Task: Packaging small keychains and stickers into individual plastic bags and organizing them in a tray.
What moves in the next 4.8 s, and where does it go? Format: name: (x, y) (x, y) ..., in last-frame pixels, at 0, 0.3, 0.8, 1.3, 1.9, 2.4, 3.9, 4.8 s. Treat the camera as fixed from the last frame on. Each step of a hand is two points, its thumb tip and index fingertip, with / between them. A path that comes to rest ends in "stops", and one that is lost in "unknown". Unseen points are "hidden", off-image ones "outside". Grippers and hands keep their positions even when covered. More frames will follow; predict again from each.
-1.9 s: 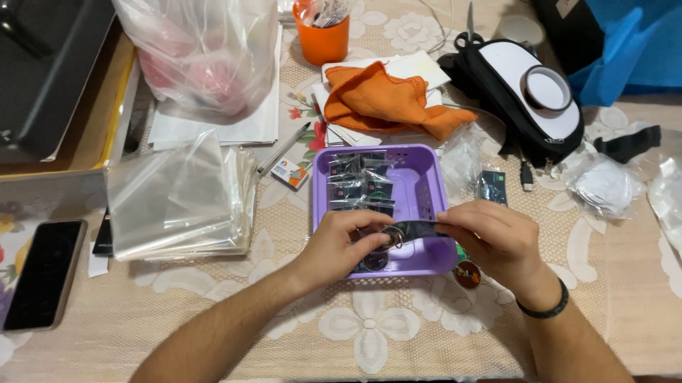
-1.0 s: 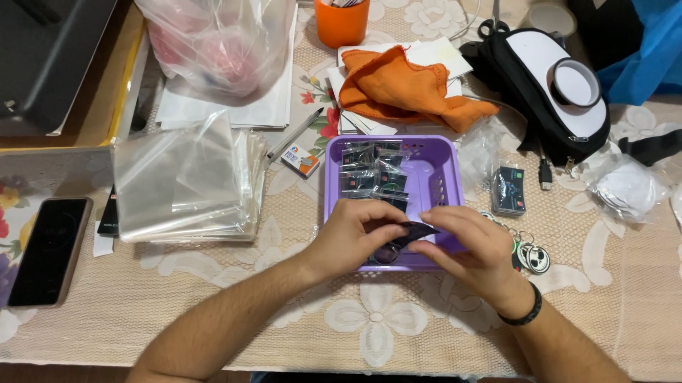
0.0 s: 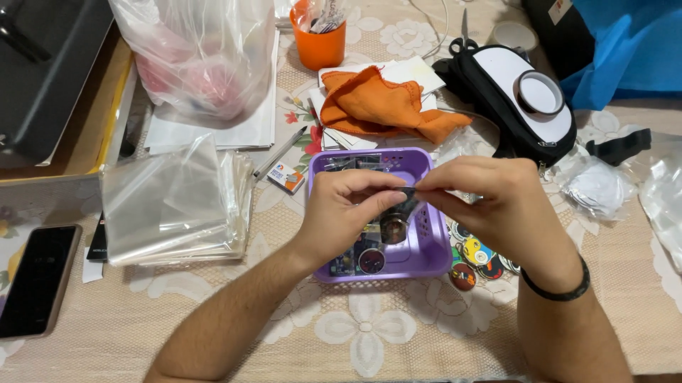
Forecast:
bagged round keychain with dark sticker: (396, 216) (406, 179) (403, 180) (394, 190) (377, 213) (383, 211) (383, 197) (404, 165)
left hand: (401, 195)/(405, 179) (410, 214)/(403, 163) (404, 209)/(411, 179) (398, 207)/(412, 178) (398, 223)/(405, 195) (397, 209)/(403, 191) (387, 190)/(373, 144) (348, 185)/(347, 159)
right hand: (418, 198)/(420, 188) (443, 162)/(449, 159) (438, 164)/(440, 162) (430, 184)/(435, 181) (416, 207)/(409, 195) (436, 202)/(434, 182) (399, 189)/(403, 183) (418, 153)/(420, 147)

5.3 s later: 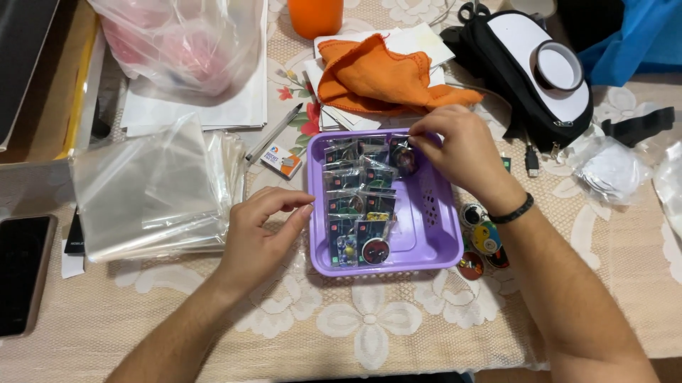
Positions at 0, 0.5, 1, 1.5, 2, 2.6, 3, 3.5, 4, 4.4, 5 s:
small clear plastic bag: hidden hidden hidden hidden hidden (469, 156) (511, 173) (506, 218) (505, 207) (491, 193) (443, 166)
plastic pack of dark stickers: (504, 166) (504, 166) (504, 166) (504, 166) (518, 177) (506, 175) (500, 174) stops
left hand: (307, 208)/(313, 198) (299, 208)/(308, 201) (297, 209)/(306, 202) (306, 212)/(312, 203) (317, 221)/(316, 210) (316, 219)/(322, 213) (318, 211)/(323, 200) (479, 245)/(479, 220) (477, 218)/(473, 198) (474, 186)/(478, 172) (423, 148)/(433, 134)
right hand: (412, 142)/(410, 135) (419, 158)/(424, 148) (409, 178)/(419, 144) (520, 139)/(527, 140) (492, 161)/(507, 137) (467, 158)/(460, 154) (539, 152)/(488, 153) (539, 205)/(486, 191) (543, 201)/(497, 175) (494, 188)/(484, 173) (480, 257)/(490, 239)

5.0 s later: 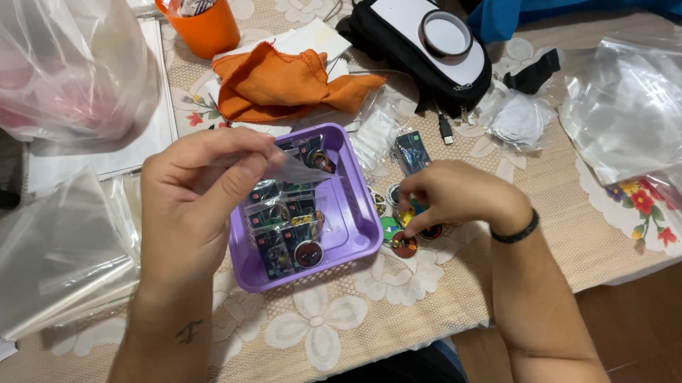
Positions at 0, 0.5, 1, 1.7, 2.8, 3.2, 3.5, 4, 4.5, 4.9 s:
small clear plastic bag: (290, 169) (283, 178) (314, 180) (258, 159) (286, 180) (298, 195) (272, 235) (304, 197) (301, 197) (298, 187)
black and white character keychain: hidden hidden (368, 184) (436, 229) hidden hidden (435, 223) (404, 242) (385, 238) (390, 174)
left hand: (263, 157)/(268, 142) (244, 158)/(244, 141) (289, 172)/(292, 145) (249, 161)/(243, 153) (274, 193)/(277, 177) (247, 219)/(295, 223) (217, 236)/(286, 225) (294, 231)/(270, 107) (275, 190)/(296, 179) (283, 189)/(284, 186)
right hand: (406, 237)/(413, 216) (371, 178)/(367, 170) (352, 184)/(360, 182) (379, 180)/(364, 136) (298, 196)/(293, 196) (316, 163)/(313, 157) (369, 170)/(348, 128) (346, 182)/(355, 189) (335, 194)/(342, 194) (397, 175)/(404, 147)

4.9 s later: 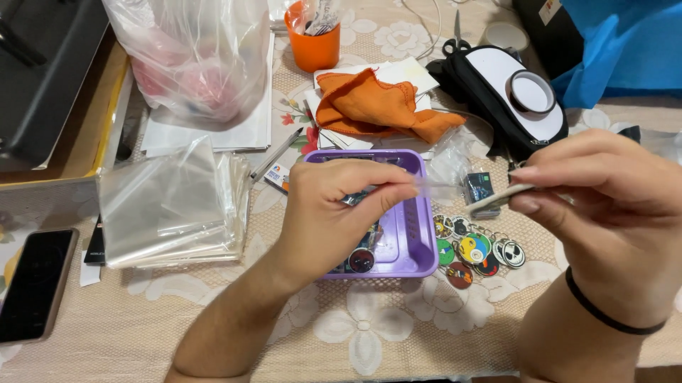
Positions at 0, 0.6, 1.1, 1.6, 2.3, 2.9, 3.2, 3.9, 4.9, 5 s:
small clear plastic bag: (426, 189) (408, 185) (428, 211) (431, 204) (434, 221) (422, 227) (423, 221) (430, 213) (456, 221) (456, 221)
black and white character keychain: (501, 197) (486, 224) (446, 214) (447, 202) (427, 229) (416, 235) (416, 228) (424, 226) (456, 236) (458, 238)
left hand: (413, 189)/(413, 186) (422, 215)/(419, 204) (430, 222)/(435, 203) (433, 208)/(441, 192) (441, 224)/(446, 188) (435, 217)/(435, 186) (431, 210)/(427, 189) (421, 197)/(416, 173) (444, 222)/(445, 213) (446, 228)/(447, 208)
right hand: (507, 199)/(521, 176) (512, 236)/(535, 222) (449, 226)/(469, 211) (453, 218)/(461, 183) (455, 204)/(458, 199) (463, 206)/(433, 201) (449, 211)/(450, 207) (454, 190)/(479, 156) (463, 202)/(480, 196) (458, 201)/(474, 192)

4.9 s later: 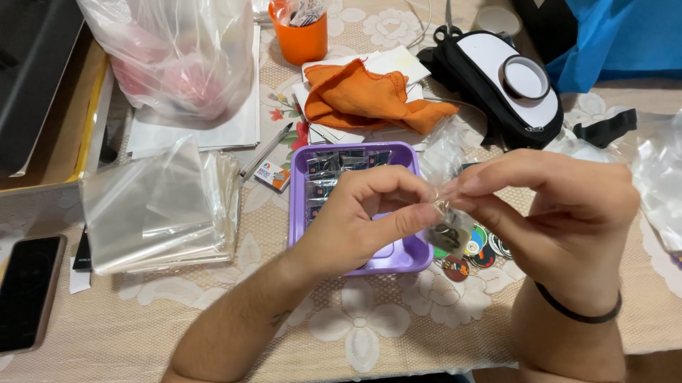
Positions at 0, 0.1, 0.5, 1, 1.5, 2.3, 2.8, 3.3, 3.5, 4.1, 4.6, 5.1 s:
small clear plastic bag: (448, 215) (448, 215) (454, 195) (448, 186) (450, 191) (425, 194) (415, 188) (402, 201) (397, 195) (376, 154) (409, 234) (375, 233)
black and white character keychain: (448, 231) (450, 232) (445, 214) (440, 204) (451, 205) (425, 213) (417, 223) (408, 218) (400, 212) (372, 172) (408, 239) (373, 234)
plastic pack of dark stickers: (480, 184) (480, 184) (480, 184) (480, 184) (480, 184) (480, 184) (480, 184) (479, 183) (478, 183) (443, 189) (447, 249) (421, 261)
left hand: (435, 216)/(437, 206) (437, 222)/(438, 201) (434, 221)/(437, 183) (430, 210)/(430, 173) (428, 206)/(430, 194) (432, 215)/(397, 198) (427, 215)/(448, 214) (425, 215)/(450, 190) (428, 207)/(445, 186) (417, 200)/(418, 154) (429, 280)/(461, 221) (420, 289)/(425, 240)
right hand: (454, 195)/(471, 188) (449, 194)/(465, 184) (482, 172)/(517, 150) (448, 201)/(477, 131) (461, 182)/(482, 175) (437, 181)/(454, 182) (471, 122)/(476, 119) (460, 154)/(462, 139) (462, 162)/(464, 152) (478, 170)/(488, 169) (507, 237)/(491, 236) (499, 257)/(455, 247)

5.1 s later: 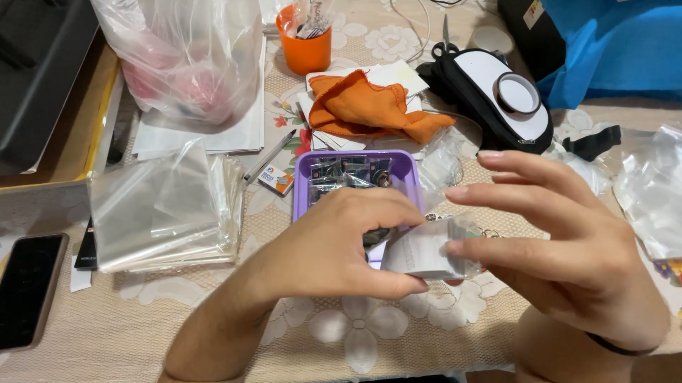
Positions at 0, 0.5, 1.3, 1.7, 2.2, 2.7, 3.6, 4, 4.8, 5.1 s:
small clear plastic bag: (378, 234) (386, 247) (382, 241) (384, 237) (382, 236) (383, 236) (388, 211) (392, 214) (384, 200) (381, 196)
black and white character keychain: (376, 235) (374, 260) (369, 256) (370, 251) (369, 250) (371, 249) (380, 225) (383, 231) (374, 217) (371, 215)
plastic pack of dark stickers: (426, 251) (418, 285) (415, 283) (421, 272) (422, 269) (423, 274) (453, 228) (472, 192) (461, 171) (461, 171)
single dark sticker with white back: hidden hidden hidden hidden hidden (436, 260) (462, 258) (470, 200) (432, 215) (423, 240)
left hand: (420, 286)/(425, 241) (409, 322)/(403, 276) (403, 322)/(414, 268) (410, 312)/(422, 265) (408, 307)/(421, 261) (407, 308)/(420, 262) (418, 253)/(438, 218) (405, 211)/(437, 175) (420, 219)/(418, 213) (414, 225)/(399, 226)
right hand: (494, 255)/(453, 247) (469, 284)/(418, 273) (462, 297)/(428, 269) (458, 272)/(447, 258) (472, 272)/(459, 255) (496, 284)/(478, 259) (490, 232)/(485, 225) (479, 176)/(483, 183) (439, 200)/(442, 192) (425, 216)/(422, 210)

